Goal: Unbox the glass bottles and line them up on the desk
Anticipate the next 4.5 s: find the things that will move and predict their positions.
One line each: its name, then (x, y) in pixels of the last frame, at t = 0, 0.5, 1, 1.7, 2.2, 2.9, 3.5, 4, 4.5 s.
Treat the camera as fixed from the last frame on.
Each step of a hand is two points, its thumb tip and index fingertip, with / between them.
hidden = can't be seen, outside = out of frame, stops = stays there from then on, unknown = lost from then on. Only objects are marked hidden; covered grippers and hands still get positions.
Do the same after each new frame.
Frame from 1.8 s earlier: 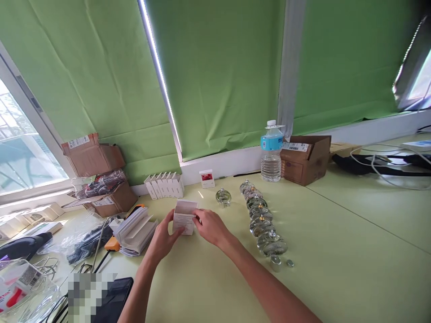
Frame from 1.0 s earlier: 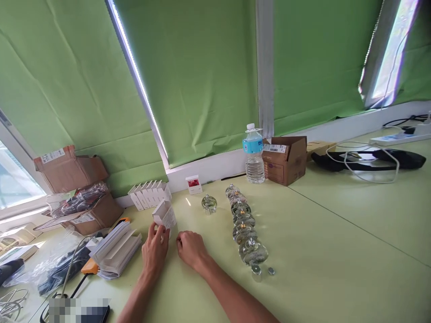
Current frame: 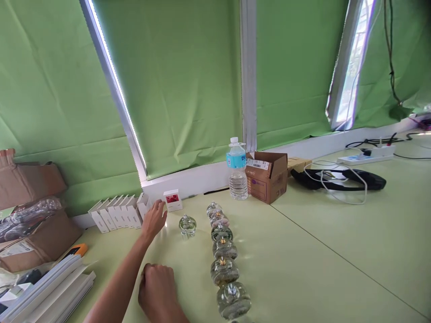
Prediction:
white perfume carton with red picture: (173, 200) (170, 205) (138, 249) (134, 294) outside (136, 318) outside outside outside
left hand: (166, 211)/(166, 204) (171, 206)/(168, 201) (141, 253)/(135, 237) (140, 294)/(139, 260) outside/(150, 274) outside/(144, 281) outside/(148, 275) outside/(145, 276) outside/(153, 285)
right hand: (149, 284)/(145, 282) (149, 283)/(145, 278) (152, 271)/(145, 273) (137, 276)/(138, 285) (145, 310)/(138, 309) (157, 286)/(159, 264) (151, 288)/(144, 287) (150, 312)/(143, 315) outside

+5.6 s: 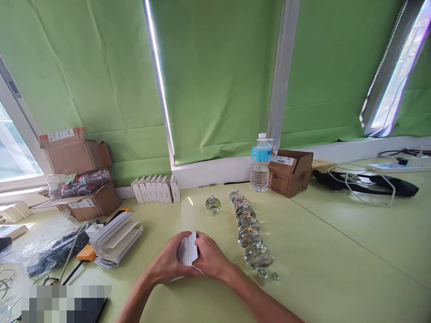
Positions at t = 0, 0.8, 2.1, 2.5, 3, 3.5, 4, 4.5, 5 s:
white perfume carton with red picture: (185, 257) (180, 255) (156, 250) stops
gold bottle cap: hidden (198, 242) (206, 236) (203, 229) (208, 255) (193, 284) (199, 265) (209, 258) hidden
left hand: (196, 275)/(192, 234) (192, 267)/(190, 234) (198, 253)/(204, 244) (199, 246)/(200, 249) (196, 243)/(199, 242) (194, 245)/(198, 243) (195, 245)/(198, 244) (198, 244)/(200, 242) (197, 247)/(200, 245)
right hand: (190, 262)/(188, 257) (196, 250)/(194, 249) (205, 239)/(202, 236) (200, 232)/(200, 230) (217, 263)/(211, 260) (196, 279)/(199, 263) (207, 271)/(205, 276) (205, 243)/(209, 247) (197, 234)/(197, 241)

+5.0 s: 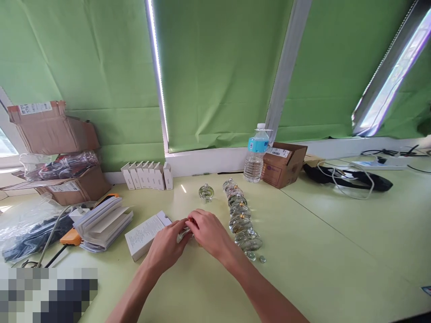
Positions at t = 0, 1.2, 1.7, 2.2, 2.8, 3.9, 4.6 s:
white perfume carton with red picture: (145, 235) (145, 235) (145, 235) (145, 235) (145, 235) (145, 235) (170, 225)
round glass bottle with red label: (186, 231) (201, 205) (204, 200) stops
gold bottle cap: hidden hidden (203, 239) (201, 230) (197, 220) hidden (203, 209)
left hand: (188, 232)/(192, 231) (199, 206)/(198, 201) (197, 201)/(195, 207) (202, 238)/(201, 233) (200, 226)/(201, 224) (188, 210)/(182, 204) (171, 237)/(172, 214)
right hand: (189, 220)/(189, 226) (191, 233)/(190, 237) unknown

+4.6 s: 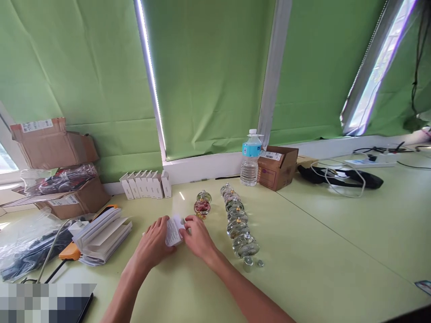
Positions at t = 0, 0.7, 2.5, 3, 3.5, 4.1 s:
white perfume carton with red picture: (168, 234) (164, 240) (144, 250) stops
white cardboard insert: (179, 223) (184, 209) (125, 225) (137, 229) (120, 221) (106, 223)
left hand: (170, 246)/(171, 222) (174, 240)/(160, 211) (120, 219)/(121, 220) (130, 219)/(129, 223) (104, 217)/(103, 217) (97, 231)/(90, 233)
right hand: (182, 228)/(183, 233) (197, 206)/(195, 214) (181, 218)/(179, 222) (179, 222)/(177, 230) (179, 223)/(177, 233) (178, 228)/(176, 237)

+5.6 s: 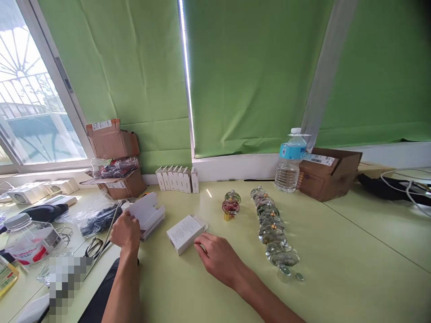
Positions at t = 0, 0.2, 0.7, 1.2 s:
left hand: (133, 217)/(130, 215) (136, 209)/(128, 212) (151, 214)/(151, 215) (155, 213)/(153, 219)

